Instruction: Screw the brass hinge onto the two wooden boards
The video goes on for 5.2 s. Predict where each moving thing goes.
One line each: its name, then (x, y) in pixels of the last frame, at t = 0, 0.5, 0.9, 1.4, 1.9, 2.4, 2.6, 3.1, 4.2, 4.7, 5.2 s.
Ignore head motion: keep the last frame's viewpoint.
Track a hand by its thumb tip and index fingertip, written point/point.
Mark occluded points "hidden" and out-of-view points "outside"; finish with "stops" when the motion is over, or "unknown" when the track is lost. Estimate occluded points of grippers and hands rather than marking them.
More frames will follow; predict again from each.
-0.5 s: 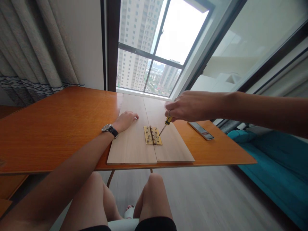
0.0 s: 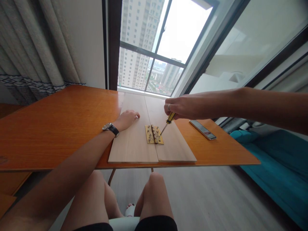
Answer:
yellow and black screwdriver: (168, 121) (170, 122) (169, 123) (170, 121) (171, 122) (171, 123) (171, 124) (169, 122) (169, 122) (167, 123) (183, 96)
left hand: (137, 117)/(139, 119) (137, 117)/(139, 119) (137, 117)/(139, 119) (137, 117)/(139, 118) (136, 117)/(138, 118) (136, 117)/(138, 118) (136, 117)/(138, 118) (137, 117)/(138, 119) (136, 118)/(138, 119) (139, 117)/(140, 119) (152, 119)/(154, 121)
right hand: (173, 119)/(170, 118) (169, 120)/(175, 119) (173, 121)/(172, 123) (171, 125)/(164, 117) (169, 121)/(175, 121) (173, 121)/(175, 122) (169, 121)/(178, 120) (170, 123)/(173, 122) (170, 123)/(164, 116) (167, 121)/(170, 120) (189, 87)/(189, 90)

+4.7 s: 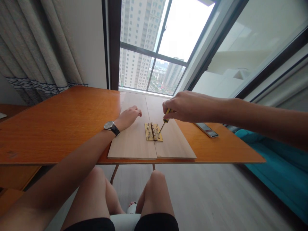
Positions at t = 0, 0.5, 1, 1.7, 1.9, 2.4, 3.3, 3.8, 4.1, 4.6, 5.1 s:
yellow and black screwdriver: (166, 119) (180, 92) (174, 102) (167, 107) (166, 108) (178, 115) (182, 119) (181, 119) (177, 117) (171, 118) (168, 116)
left hand: (139, 115)/(140, 117) (151, 116)/(153, 118) (155, 120)/(158, 124) (160, 135)/(160, 136) (159, 137)/(159, 137) (159, 137)/(159, 138) (159, 138)/(160, 138) (160, 137)/(161, 138) (161, 137)/(161, 138) (162, 138)/(160, 139) (166, 133)/(165, 136)
right hand: (165, 118)/(168, 117) (186, 83)/(187, 87) (178, 102)/(177, 107) (172, 105)/(170, 108) (172, 105)/(168, 108) (184, 103)/(181, 110) (189, 103)/(185, 113) (184, 106)/(186, 114) (176, 112)/(182, 114) (169, 117)/(168, 114) (162, 110)/(166, 111)

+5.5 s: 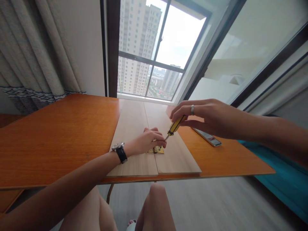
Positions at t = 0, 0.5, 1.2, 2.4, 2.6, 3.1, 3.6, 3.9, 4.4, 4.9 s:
right hand: (179, 124)/(172, 123) (174, 125)/(172, 121) (178, 125)/(171, 126) (174, 130)/(174, 127) (175, 129)/(170, 124) (172, 130)/(176, 126) (174, 130)/(175, 125) (178, 129)/(175, 133) (178, 128)/(172, 128) (177, 129)/(171, 132)

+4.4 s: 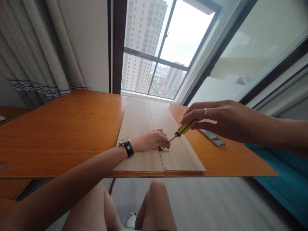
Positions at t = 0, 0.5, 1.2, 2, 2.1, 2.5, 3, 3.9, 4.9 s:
left hand: (170, 145)/(169, 151) (170, 144)/(168, 151) (169, 146)/(168, 151) (170, 144)/(168, 150) (170, 145)/(168, 150) (170, 145)/(168, 151) (170, 146)/(169, 151) (171, 145)/(170, 149) (167, 137)/(169, 139)
right hand: (187, 126)/(180, 127) (186, 128)/(179, 130) (176, 122)/(182, 123) (187, 130)/(173, 123) (185, 128)/(178, 127) (187, 130)/(176, 129) (182, 130)/(175, 131) (179, 131)/(177, 125) (178, 134)/(167, 121)

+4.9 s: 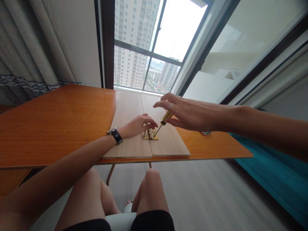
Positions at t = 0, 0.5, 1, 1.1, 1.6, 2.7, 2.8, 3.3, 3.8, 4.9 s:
yellow and black screwdriver: (164, 122) (162, 125) (186, 111) (192, 119) (184, 131) (179, 132) stops
light wooden board: (128, 123) (128, 123) (128, 123) (128, 123) (128, 123) (128, 123) (128, 123) (130, 124) (137, 120) (164, 114)
left hand: (156, 126)/(158, 128) (152, 121)/(154, 123) (144, 130)/(145, 121) (140, 139)/(143, 126) (129, 158)/(131, 137) (119, 160)/(120, 138) (118, 161)/(120, 140) (114, 161)/(118, 146) (146, 146)/(148, 132) (199, 132)/(205, 127)
right hand: (163, 121)/(155, 110) (161, 124)/(163, 122) (194, 112)/(188, 112) (196, 119)/(191, 118) (188, 134)/(186, 132) (176, 158)/(177, 143) (178, 157)/(176, 144) (180, 157)/(178, 147) (178, 159)/(177, 147) unknown

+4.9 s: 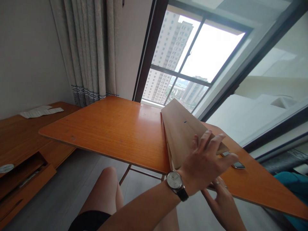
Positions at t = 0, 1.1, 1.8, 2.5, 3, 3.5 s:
yellow and black screwdriver: (200, 168) (200, 168) (210, 156) stops
light wooden board: (189, 133) (153, 136) (152, 135) (150, 133) stops
light wooden board: (187, 167) (187, 167) (187, 167) (191, 145) (202, 144) (224, 144)
left hand: (226, 158)/(234, 155) (139, 143)/(130, 131) (146, 139)/(145, 138) (144, 135)/(141, 133) (141, 134)/(138, 132) (147, 126)/(143, 122)

